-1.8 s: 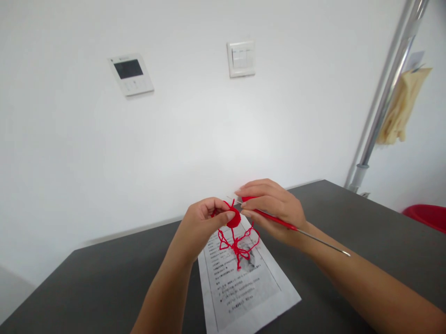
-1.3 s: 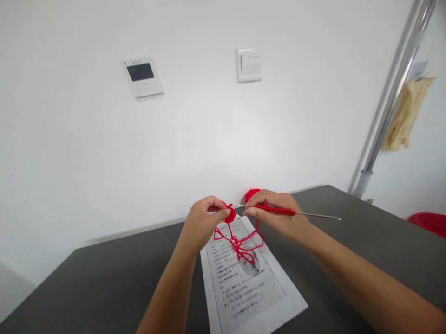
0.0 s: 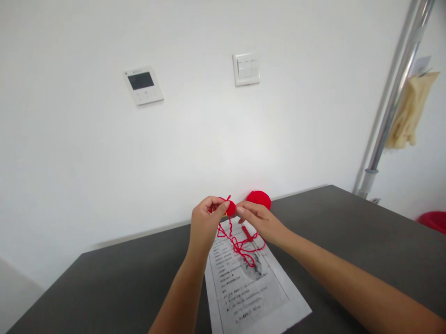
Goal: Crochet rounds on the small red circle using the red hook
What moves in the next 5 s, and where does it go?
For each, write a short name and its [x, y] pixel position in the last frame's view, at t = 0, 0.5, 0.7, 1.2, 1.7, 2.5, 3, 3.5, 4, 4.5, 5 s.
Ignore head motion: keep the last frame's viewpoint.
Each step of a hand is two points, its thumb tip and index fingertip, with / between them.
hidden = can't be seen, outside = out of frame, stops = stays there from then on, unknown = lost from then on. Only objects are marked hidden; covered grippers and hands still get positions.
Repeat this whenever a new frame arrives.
small red crocheted circle with yellow stitch marker: [231, 210] [239, 211] [241, 208] [241, 205] [244, 210] [239, 205] [242, 207] stops
left hand: [230, 202]/[227, 206] [238, 202]/[237, 210] [226, 196]/[227, 202] [211, 195]/[210, 192] [230, 203]/[230, 204] [236, 203]/[239, 217] [241, 205]/[242, 222] [243, 207]/[246, 224] [242, 207]/[246, 223] [244, 208]/[248, 224] [246, 208]/[252, 227]
right hand: [234, 209]/[231, 218] [241, 205]/[241, 217] [241, 203]/[245, 214] [242, 205]/[245, 208] [243, 206]/[246, 211] [246, 208]/[250, 223] [247, 214]/[256, 226] [249, 212]/[256, 224] stops

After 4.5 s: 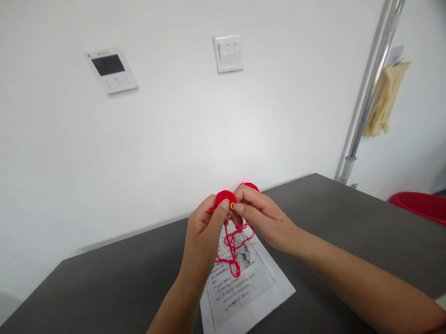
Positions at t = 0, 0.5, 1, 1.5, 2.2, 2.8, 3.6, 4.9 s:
small red crocheted circle with yellow stitch marker: [226, 200] [226, 200] [227, 201] [228, 202] [229, 205] [229, 207] [230, 209] [228, 205]
left hand: [227, 200]/[231, 216] [228, 200]/[234, 218] [228, 201]/[234, 219] [229, 202]/[237, 220] [230, 205]/[229, 225] [230, 208]/[225, 227] [232, 210]/[227, 228] [229, 204]/[226, 209]
right hand: [231, 204]/[238, 216] [232, 202]/[239, 217] [232, 202]/[240, 217] [234, 202]/[242, 219] [237, 205]/[241, 219] [237, 204]/[244, 220] [236, 206]/[246, 221] [235, 205]/[241, 226]

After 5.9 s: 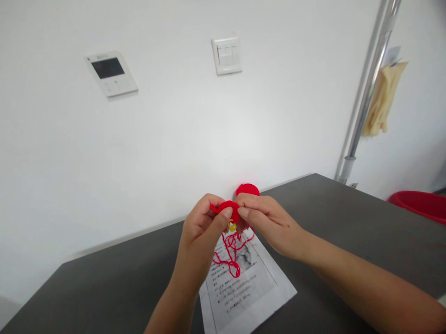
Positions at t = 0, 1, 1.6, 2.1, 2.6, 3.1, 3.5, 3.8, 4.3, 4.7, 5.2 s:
small red crocheted circle with yellow stitch marker: [229, 211] [233, 214] [233, 215] [234, 211] [234, 210] [234, 212] [234, 213] [235, 214] stops
right hand: [235, 210]/[246, 231] [239, 211]/[249, 231] [240, 212]/[250, 227] [239, 208]/[241, 223] [239, 207]/[242, 221] [239, 208]/[242, 222] [239, 208]/[245, 223] [238, 209]/[246, 224] [238, 210]/[243, 224] [238, 212]/[244, 227] [241, 210]/[247, 224]

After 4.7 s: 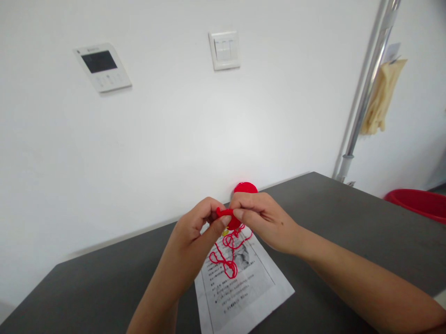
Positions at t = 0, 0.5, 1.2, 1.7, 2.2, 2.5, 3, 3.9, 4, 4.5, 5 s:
left hand: [228, 215]/[227, 225] [228, 211]/[226, 221] [225, 213]/[226, 225] [227, 215]/[226, 226] [228, 216]/[229, 228] [229, 216]/[229, 227] [231, 216]/[232, 226] [231, 215]/[232, 223] [230, 215]/[231, 216] [227, 208]/[227, 213] [226, 207]/[227, 214]
right hand: [234, 213]/[240, 227] [238, 210]/[244, 225] [235, 212]/[241, 225] [235, 214]/[241, 227] [237, 214]/[242, 226] [238, 215]/[244, 226] [241, 214]/[248, 225] [240, 216]/[248, 226] stops

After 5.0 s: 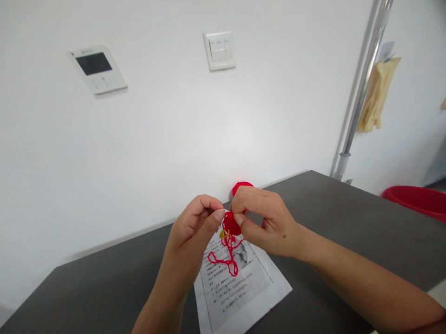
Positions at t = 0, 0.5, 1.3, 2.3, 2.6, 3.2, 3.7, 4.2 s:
left hand: [222, 207]/[223, 214] [226, 210]/[226, 212] [233, 217]/[228, 220] [221, 213]/[225, 220] [224, 213]/[223, 214] [223, 214]/[224, 219] [213, 209]/[216, 218] [202, 206]/[204, 215]
right hand: [239, 217]/[244, 230] [238, 215]/[243, 230] [237, 216]/[242, 224] [233, 213]/[238, 222] [230, 212]/[237, 224] [231, 212]/[236, 222] [233, 211]/[236, 220] [233, 212]/[239, 224]

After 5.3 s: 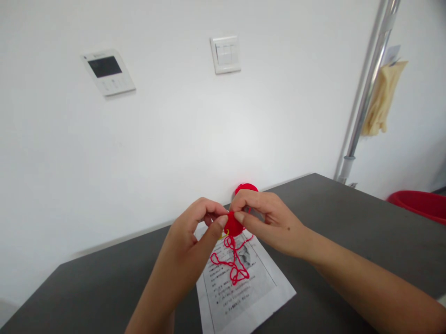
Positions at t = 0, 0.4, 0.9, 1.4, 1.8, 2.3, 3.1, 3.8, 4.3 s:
small red crocheted circle with yellow stitch marker: [234, 224] [233, 225] [231, 229] [234, 231] [235, 230] [232, 226] [232, 231] stops
left hand: [222, 215]/[226, 221] [228, 218]/[223, 221] [230, 217]/[221, 223] [230, 217]/[223, 223] [227, 219]/[219, 225] [220, 209]/[223, 216] [230, 217]/[222, 225] stops
right hand: [235, 215]/[239, 228] [234, 217]/[237, 228] [233, 219]/[236, 229] [232, 220]/[235, 225] [233, 218]/[234, 222] [232, 216]/[237, 227] [229, 220]/[237, 227] stops

